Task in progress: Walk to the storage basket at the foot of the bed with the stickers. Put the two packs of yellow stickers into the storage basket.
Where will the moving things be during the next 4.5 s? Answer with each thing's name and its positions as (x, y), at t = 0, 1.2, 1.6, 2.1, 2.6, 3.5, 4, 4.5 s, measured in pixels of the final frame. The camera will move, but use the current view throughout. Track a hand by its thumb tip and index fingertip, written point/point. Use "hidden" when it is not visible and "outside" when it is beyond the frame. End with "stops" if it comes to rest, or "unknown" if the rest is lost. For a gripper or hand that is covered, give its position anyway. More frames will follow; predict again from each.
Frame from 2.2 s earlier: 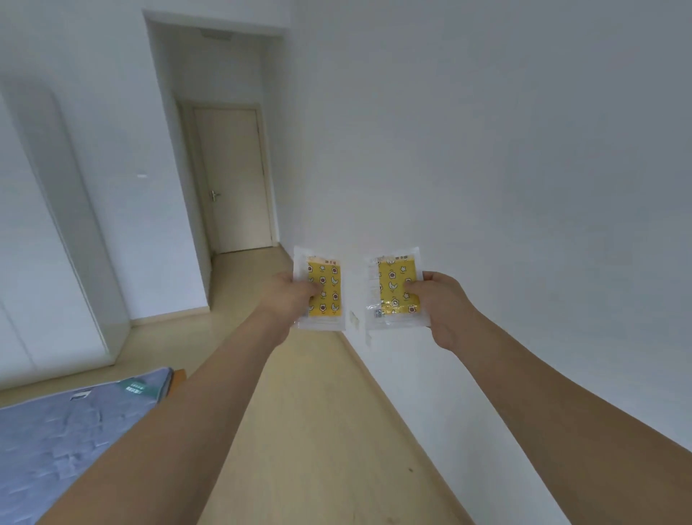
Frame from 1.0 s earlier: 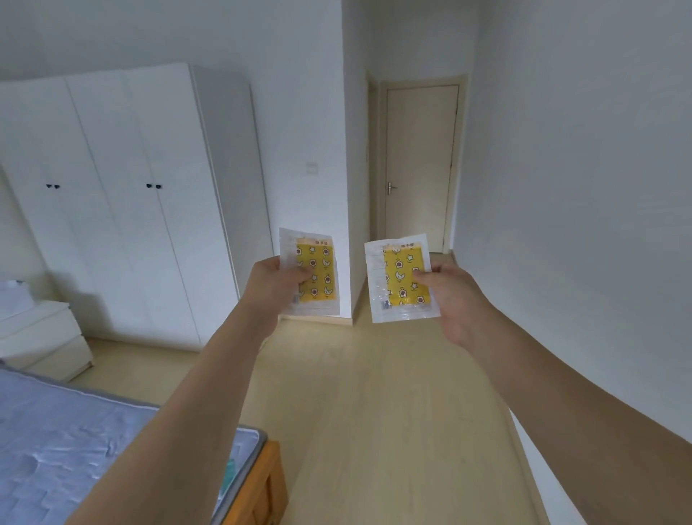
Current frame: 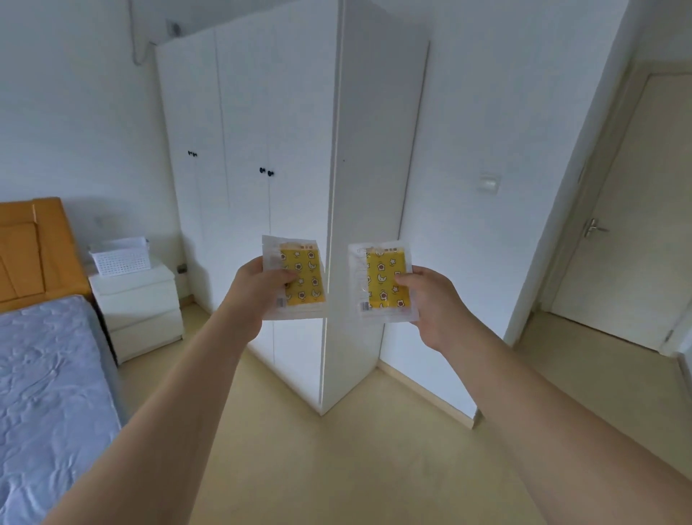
yellow sticker pack: (296, 277) (123, 195) (112, 188) (94, 184) (100, 216) (110, 260) stops
yellow sticker pack: (384, 280) (165, 186) (150, 183) (133, 181) (127, 209) (129, 248) (131, 251) (117, 259)
left hand: (295, 274)/(297, 261) (123, 189)/(121, 185) (111, 183)/(109, 180) (93, 179)/(90, 177) (97, 213)/(98, 212) (107, 257)/(102, 256) (113, 261)/(115, 260) (100, 249)/(108, 247)
right hand: (397, 278)/(391, 270) (171, 184)/(167, 181) (155, 182)/(152, 179) (136, 180)/(134, 178) (131, 209)/(129, 207) (133, 248)/(130, 247) (136, 250)/(132, 249) (124, 258)/(120, 258)

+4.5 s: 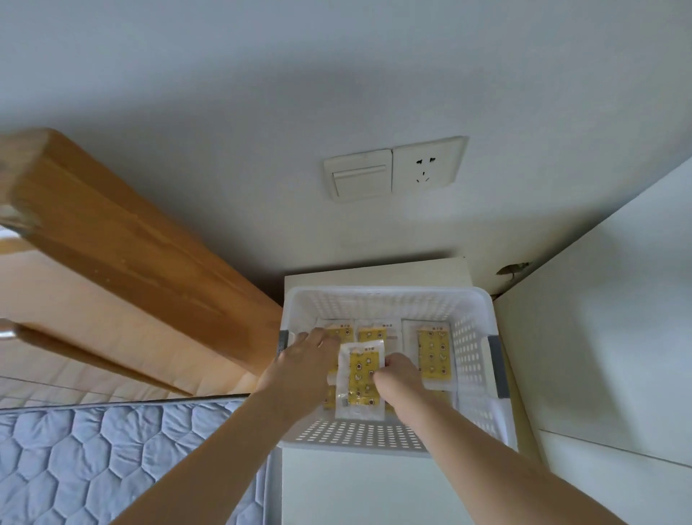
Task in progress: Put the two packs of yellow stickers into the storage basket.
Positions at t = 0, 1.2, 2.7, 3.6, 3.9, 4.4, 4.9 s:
left hand: (314, 358)/(341, 328) (94, 480)/(98, 412) unknown
right hand: (384, 383)/(372, 374) (308, 419)/(298, 370) unknown

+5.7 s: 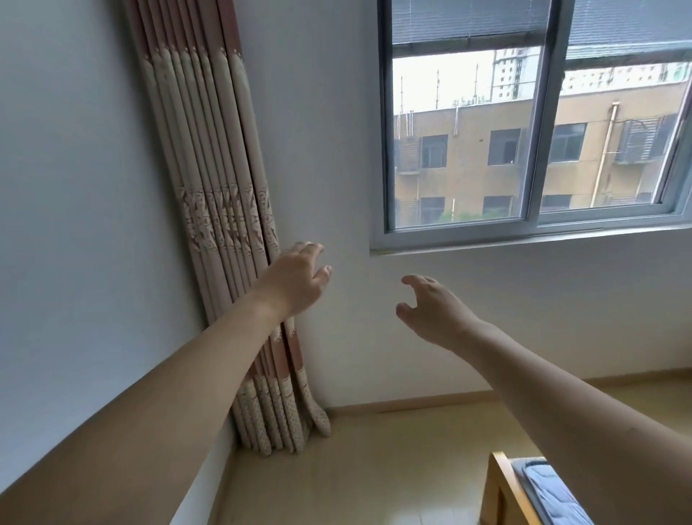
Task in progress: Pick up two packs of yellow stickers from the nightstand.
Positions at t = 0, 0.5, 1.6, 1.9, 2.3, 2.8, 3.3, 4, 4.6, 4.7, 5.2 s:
left hand: (326, 267)/(319, 245) (386, 228)/(384, 215) (551, 201)/(556, 195) (598, 194)/(604, 190) (690, 203)/outside outside outside outside outside outside outside
right hand: (400, 301)/(403, 274) (418, 250)/(423, 236) (572, 215)/(583, 211) (620, 207)/(633, 203) outside outside outside outside outside outside outside

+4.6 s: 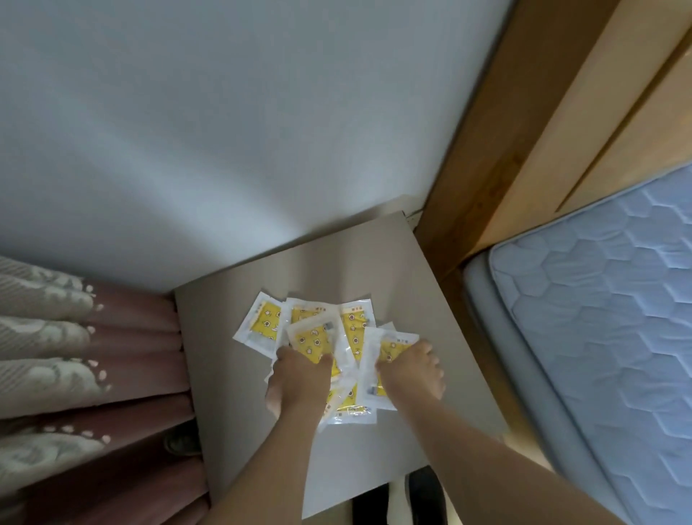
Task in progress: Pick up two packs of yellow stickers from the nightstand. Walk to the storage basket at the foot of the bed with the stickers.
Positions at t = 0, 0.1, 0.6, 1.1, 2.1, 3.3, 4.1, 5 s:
yellow sticker pack: (318, 346) (320, 347) (351, 317) hidden hidden hidden hidden hidden
yellow sticker pack: (389, 366) (389, 366) (446, 334) hidden hidden hidden hidden hidden
left hand: (328, 350)/(291, 356) (330, 351)/(299, 355) (342, 320)/(338, 313) unknown
right hand: (385, 357)/(421, 349) (388, 356)/(420, 345) (456, 317)/(456, 310) unknown

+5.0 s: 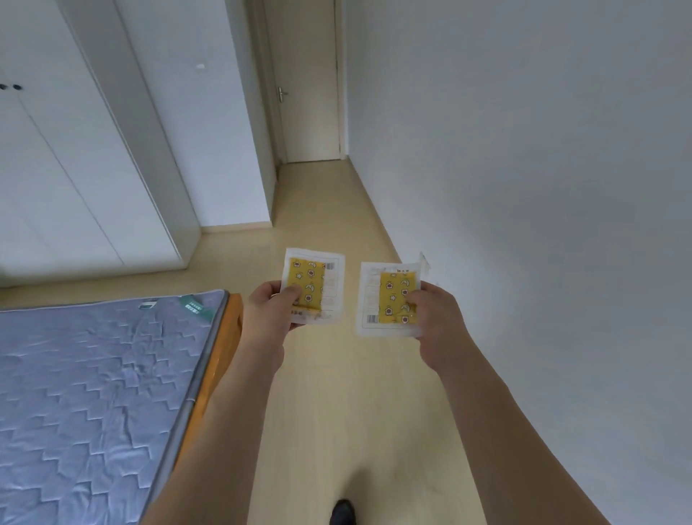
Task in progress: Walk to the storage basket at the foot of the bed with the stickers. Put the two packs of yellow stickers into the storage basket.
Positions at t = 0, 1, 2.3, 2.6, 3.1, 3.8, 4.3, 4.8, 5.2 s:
yellow sticker pack: (311, 286) (264, 149) (122, 117) (73, 113) outside outside outside outside outside
yellow sticker pack: (391, 298) (302, 149) (147, 116) (95, 112) outside outside outside outside outside
left hand: (295, 288)/(297, 286) (260, 146)/(259, 147) (116, 123)/(115, 124) (66, 123)/(64, 124) outside outside outside outside outside
right hand: (409, 298)/(396, 285) (310, 145)/(302, 141) (153, 119)/(144, 117) (98, 120)/(90, 115) outside outside outside outside outside

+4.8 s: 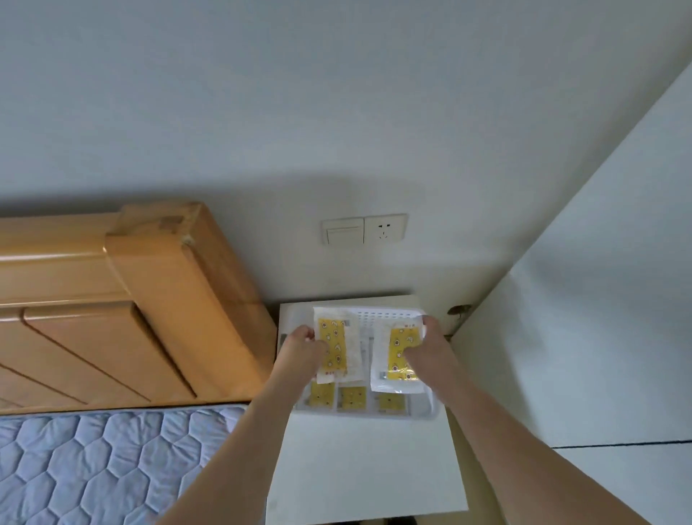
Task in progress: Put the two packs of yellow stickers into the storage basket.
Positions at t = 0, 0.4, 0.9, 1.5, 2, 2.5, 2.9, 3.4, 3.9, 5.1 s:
yellow sticker pack: (336, 345) (350, 377) (352, 386) (363, 405) hidden hidden hidden hidden hidden hidden
yellow sticker pack: (399, 354) (390, 380) (384, 384) (401, 409) hidden hidden hidden hidden hidden hidden
left hand: (324, 344)/(326, 342) (337, 378)/(339, 376) (335, 382)/(334, 383) (279, 350)/(268, 337) unknown
right hand: (414, 355)/(414, 321) (398, 373)/(394, 337) (395, 378)/(390, 357) (342, 345)/(326, 324) outside unknown

